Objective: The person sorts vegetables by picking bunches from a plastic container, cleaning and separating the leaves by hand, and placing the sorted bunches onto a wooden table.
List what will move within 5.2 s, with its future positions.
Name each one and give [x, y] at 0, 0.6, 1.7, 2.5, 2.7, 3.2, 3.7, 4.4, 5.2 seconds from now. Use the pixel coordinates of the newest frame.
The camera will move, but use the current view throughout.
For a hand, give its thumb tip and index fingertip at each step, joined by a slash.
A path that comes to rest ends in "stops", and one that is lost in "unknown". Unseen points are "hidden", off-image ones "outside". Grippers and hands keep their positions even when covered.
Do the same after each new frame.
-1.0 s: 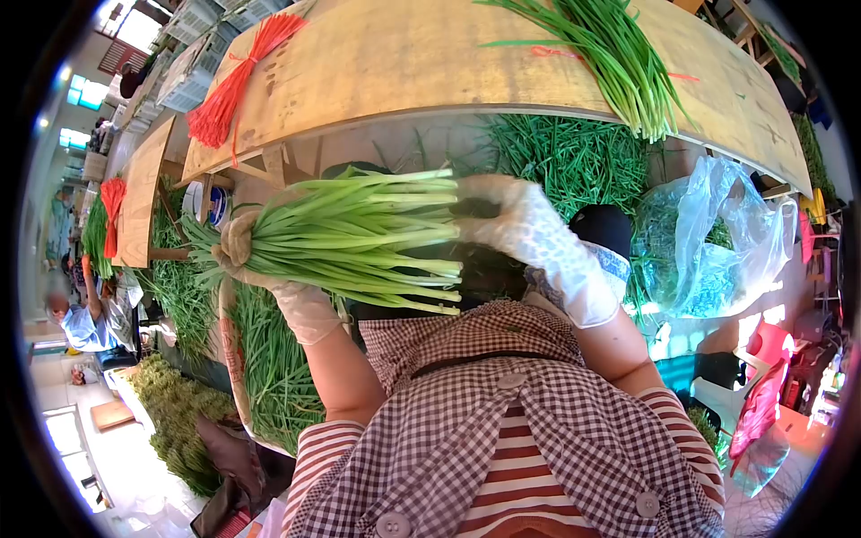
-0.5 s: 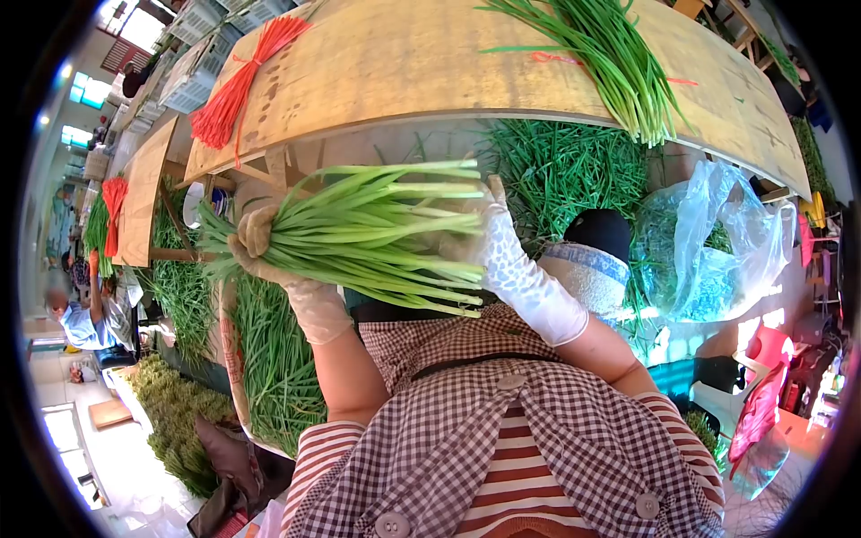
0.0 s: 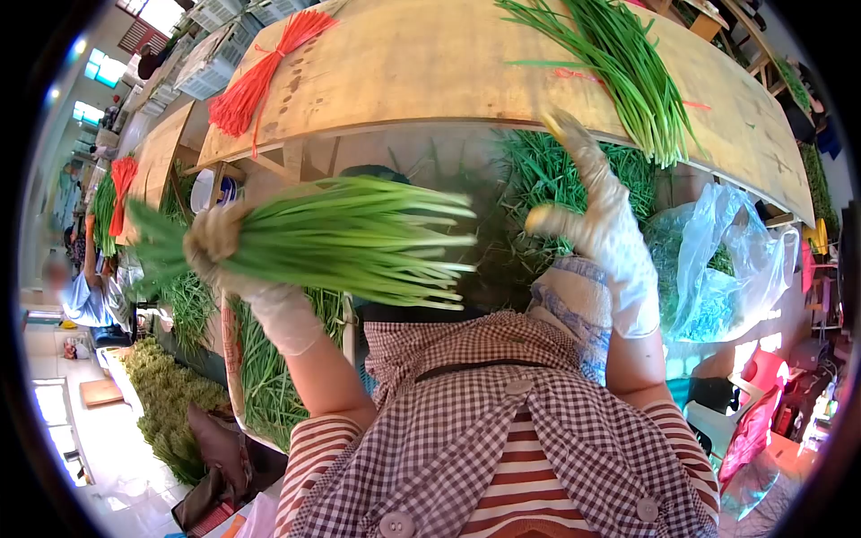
bunch of green garlic chives: [323, 242] [339, 162] [394, 71] [418, 88] [422, 89] [419, 84] [419, 82] [399, 90] [373, 90]
left hand: [190, 239]/[205, 253] [339, 115]/[341, 124] [416, 119]/[433, 116] [430, 125]/[457, 114] [434, 127]/[460, 119] [451, 132]/[467, 124] [463, 124]/[473, 119] [461, 134]/[463, 131] [390, 124]/[427, 109]
right hand: [526, 226]/[557, 120] [453, 308]/[450, 278] [447, 167]/[475, 119] [501, 144]/[504, 153] [498, 136]/[506, 135] [479, 123]/[486, 129] [477, 130]/[492, 116] [481, 153]/[479, 155] [432, 167]/[442, 149]

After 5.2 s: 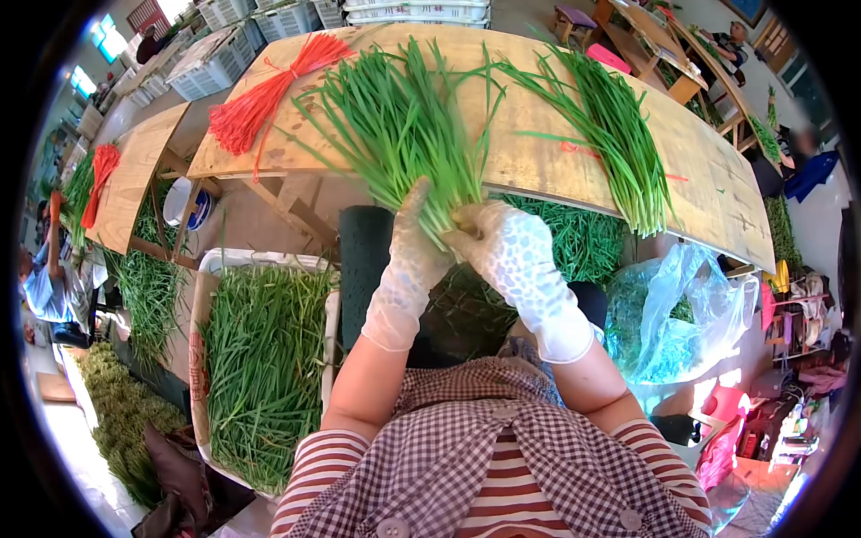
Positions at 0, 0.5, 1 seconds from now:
left hand: [423, 183]/[455, 173] [454, 198]/[460, 195] [452, 198]/[457, 198]
right hand: [460, 232]/[468, 215] [480, 217]/[488, 210] [494, 230]/[493, 231]

